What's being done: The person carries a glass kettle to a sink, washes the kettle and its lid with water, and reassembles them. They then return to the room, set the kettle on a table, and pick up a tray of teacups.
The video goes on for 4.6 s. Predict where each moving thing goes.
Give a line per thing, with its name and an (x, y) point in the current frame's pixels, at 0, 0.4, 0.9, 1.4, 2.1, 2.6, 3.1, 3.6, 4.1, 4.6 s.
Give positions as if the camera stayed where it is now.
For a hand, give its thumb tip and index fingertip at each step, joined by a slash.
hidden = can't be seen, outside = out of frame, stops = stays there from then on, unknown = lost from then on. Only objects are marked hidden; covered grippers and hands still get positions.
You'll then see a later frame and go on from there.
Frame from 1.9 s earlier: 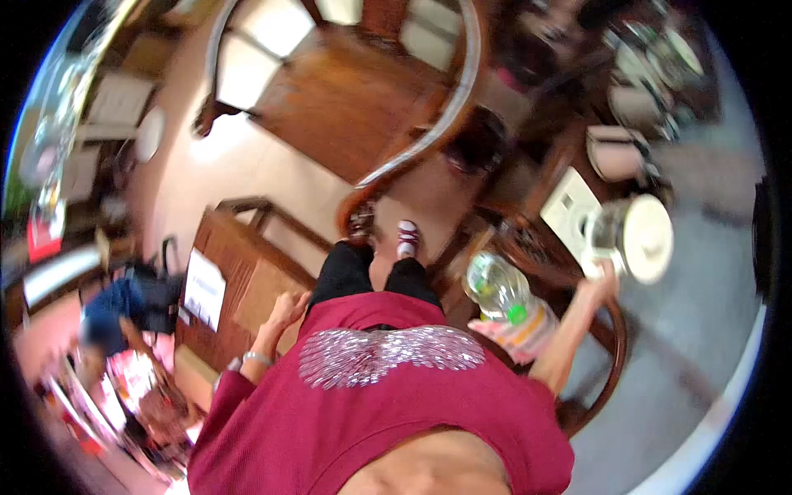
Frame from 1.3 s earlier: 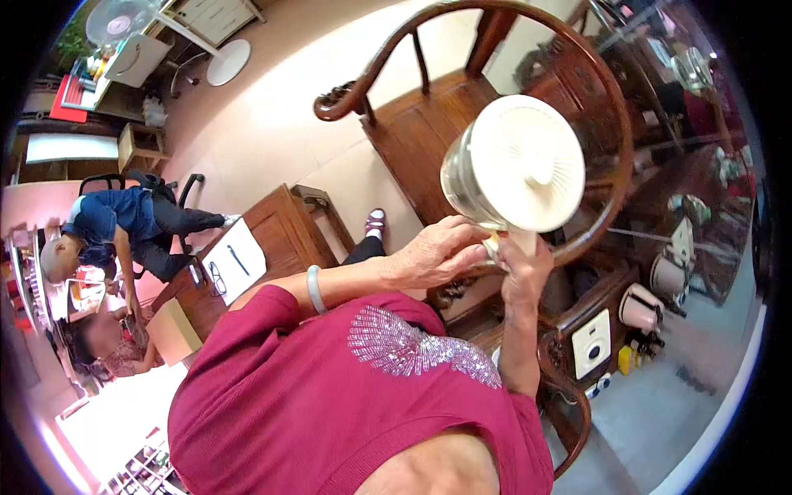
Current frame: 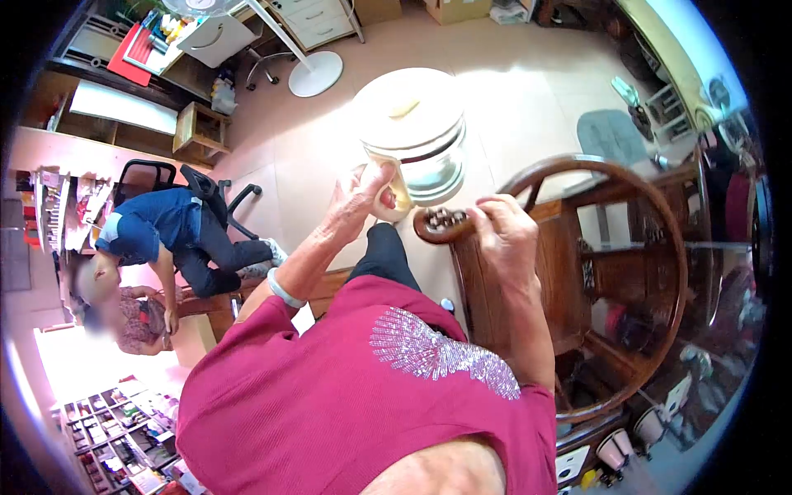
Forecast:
glass kettle with cream handle: (421, 163) (352, 69) (403, 25) outside outside outside (682, 40) (729, 117) hidden hidden
round cream kettle lid with steel underside: (407, 109) (373, 53) (434, 27) outside outside (647, 14) (694, 59) (723, 105) (753, 182) hidden
left hand: (388, 167)/(394, 182) (343, 91)/(338, 92) (392, 31)/(391, 40) outside outside outside (674, 27)/(670, 30) (724, 99)/(717, 102) unknown
right hand: (476, 209)/(483, 207) (372, 57)/(373, 39) (426, 30)/(441, 24) outside outside (650, 13)/(642, 10) (700, 65)/(694, 61) (731, 113)/(727, 111) (753, 199)/(749, 196) unknown

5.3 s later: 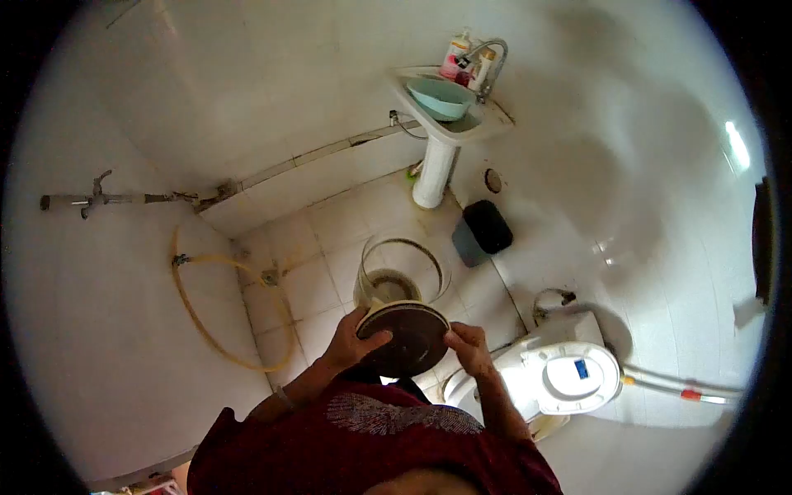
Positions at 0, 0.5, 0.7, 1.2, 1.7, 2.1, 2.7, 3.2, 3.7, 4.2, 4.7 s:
glass kettle with cream handle: (398, 275) (402, 111) (419, 69) (448, 50) (453, 46) (461, 45) (462, 43) (460, 46) (461, 45) (459, 45) (432, 53)
round cream kettle lid with steel underside: (402, 339) (406, 149) (416, 94) (445, 62) (455, 61) (462, 58) (464, 55) (462, 58) (464, 56) (464, 55) (440, 69)
left hand: (393, 334)/(385, 313) (401, 145)/(392, 135) (414, 86)/(407, 84) (448, 56)/(436, 58) (460, 53)/(442, 57) (466, 51)/(451, 55) (469, 48)/(456, 54) (465, 51)/(452, 56) (467, 49)/(455, 56) (467, 48)/(454, 57) (436, 65)/(421, 62)
right hand: (445, 334)/(436, 328) (488, 161)/(479, 166) (496, 138)/(489, 142) (490, 95)/(491, 95) (476, 91)/(478, 90) (471, 83)/(472, 85) (468, 87)/(470, 82) (470, 84)/(470, 76) (468, 90)/(467, 85) (480, 89)/(480, 90) (456, 89)/(453, 92)

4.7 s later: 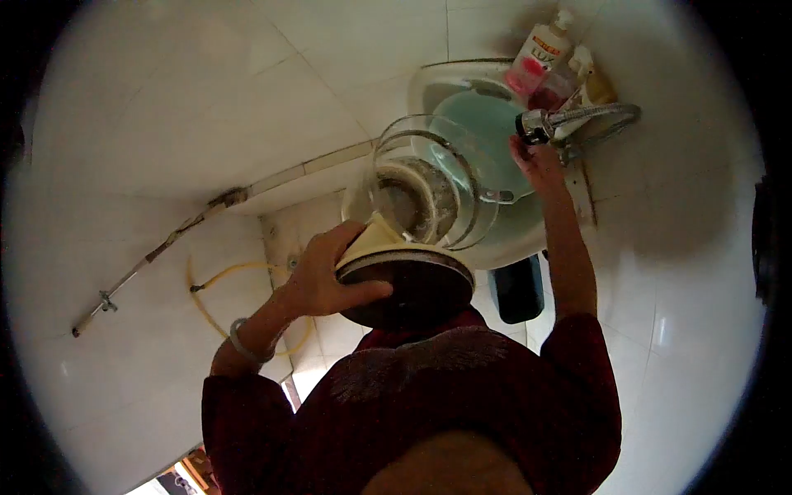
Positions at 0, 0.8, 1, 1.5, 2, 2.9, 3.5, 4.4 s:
glass kettle with cream handle: (417, 192) (317, 214) (336, 218) (370, 218) (378, 217) (358, 242) (320, 262) (325, 237)
round cream kettle lid with steel underside: (406, 286) (332, 289) (354, 293) (380, 298) (384, 300) (376, 314) (342, 322) (351, 298)
left hand: (388, 291)/(377, 236) (298, 295)/(293, 266) (324, 297)/(305, 268) (360, 304)/(344, 269) (366, 305)/(353, 264) (362, 324)/(352, 273) (335, 325)/(321, 288) (341, 300)/(329, 268)
right hand: (519, 143)/(515, 144) (555, 140)/(560, 134) (534, 141)/(538, 136) (474, 125)/(473, 126) (535, 135)/(535, 121) (373, 247)/(357, 244) (389, 235)/(370, 230) (295, 238)/(322, 255)

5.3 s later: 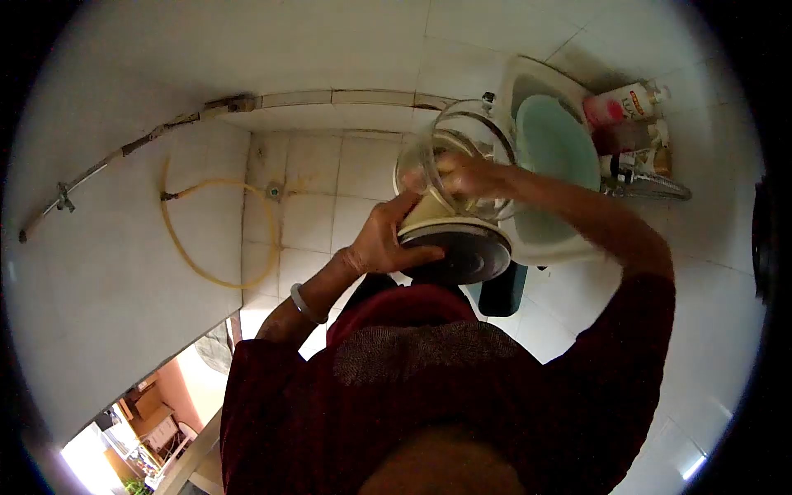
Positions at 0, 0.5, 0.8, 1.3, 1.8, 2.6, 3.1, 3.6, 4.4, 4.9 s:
glass kettle with cream handle: (453, 163) (462, 158) (470, 159) (460, 164) (488, 145) (588, 147) (620, 133) (629, 130) (627, 122) (635, 124)
round cream kettle lid with steel underside: (454, 251) (466, 241) (470, 244) (453, 243) (483, 220) (582, 174) (566, 156) (575, 158) (616, 182) (618, 174)
left hand: (439, 259)/(433, 203) (450, 246)/(443, 196) (455, 244)/(449, 197) (442, 242)/(436, 208) (474, 210)/(463, 181) (606, 150)/(581, 110) (624, 162)/(616, 138) (616, 169)/(615, 161) (610, 157)/(609, 152) (617, 160)/(616, 157)
right hand: (450, 187)/(440, 181) (453, 179)/(444, 163) (464, 188)/(445, 173) (471, 200)/(465, 188) (526, 223)/(535, 210) (607, 180)/(598, 175) (586, 160)/(582, 158) (592, 161)/(594, 157) (632, 182)/(634, 184) (635, 180)/(633, 171)

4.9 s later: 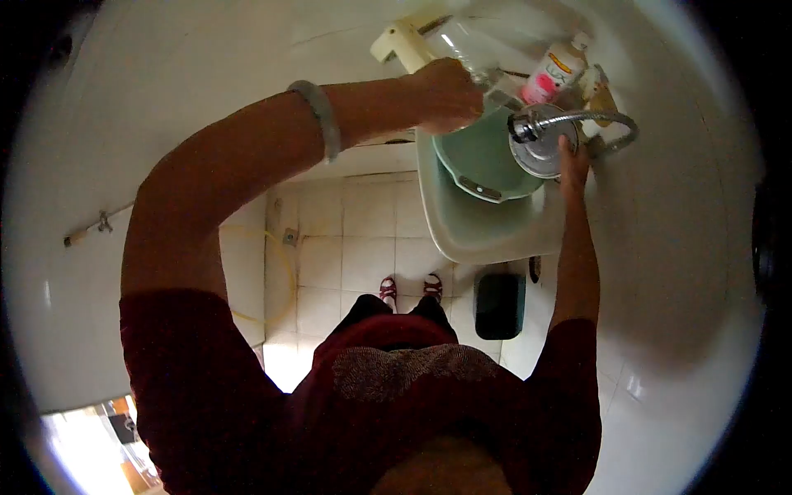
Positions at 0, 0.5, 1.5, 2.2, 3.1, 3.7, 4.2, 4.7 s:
glass kettle with cream handle: (448, 66) (438, 72) (442, 134) (488, 165) (481, 162) (462, 164) (376, 109) (438, 116)
round cream kettle lid with steel underside: (543, 141) (542, 151) (548, 152) (544, 147) (535, 150) (549, 157) (548, 181) (519, 159)
left hand: (444, 112)/(444, 109) (441, 130)/(448, 113) (480, 128)/(447, 104) (514, 123)/(481, 122) (502, 117)/(477, 124) (483, 136)/(454, 133) (338, 137)/(330, 133) (430, 116)/(410, 111)
right hand: (564, 139)/(566, 133) (550, 132)/(565, 132) (563, 137)/(574, 144) (555, 135)/(562, 136) (543, 132)/(554, 127) (566, 149)/(573, 152) (571, 184)/(567, 185) (544, 158)/(537, 159)

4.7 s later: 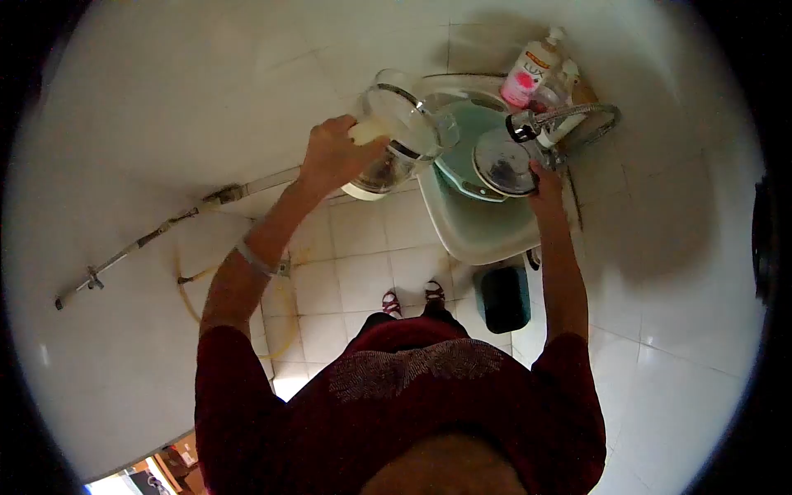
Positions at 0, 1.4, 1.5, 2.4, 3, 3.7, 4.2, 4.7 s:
glass kettle with cream handle: (396, 139) (458, 82) (447, 86) (302, 228) (302, 383) (283, 355) (280, 360) (275, 356)
round cream kettle lid with steel underside: (505, 162) (489, 137) (484, 137) (457, 133) (476, 62) (354, 213) (475, 212) (491, 159)
left hand: (384, 141)/(361, 137) (464, 127)/(470, 120) (453, 133)/(464, 128) (343, 232)/(329, 217) (300, 383)/(297, 390) (277, 368)/(277, 374) (267, 372)/(268, 377) (265, 370)/(264, 377)
right hand: (534, 157)/(526, 158) (489, 134)/(497, 124) (484, 135)/(494, 124) (466, 141)/(472, 129) (479, 55)/(485, 43) (384, 226)/(376, 229) (521, 222)/(509, 208) (520, 172)/(521, 160)

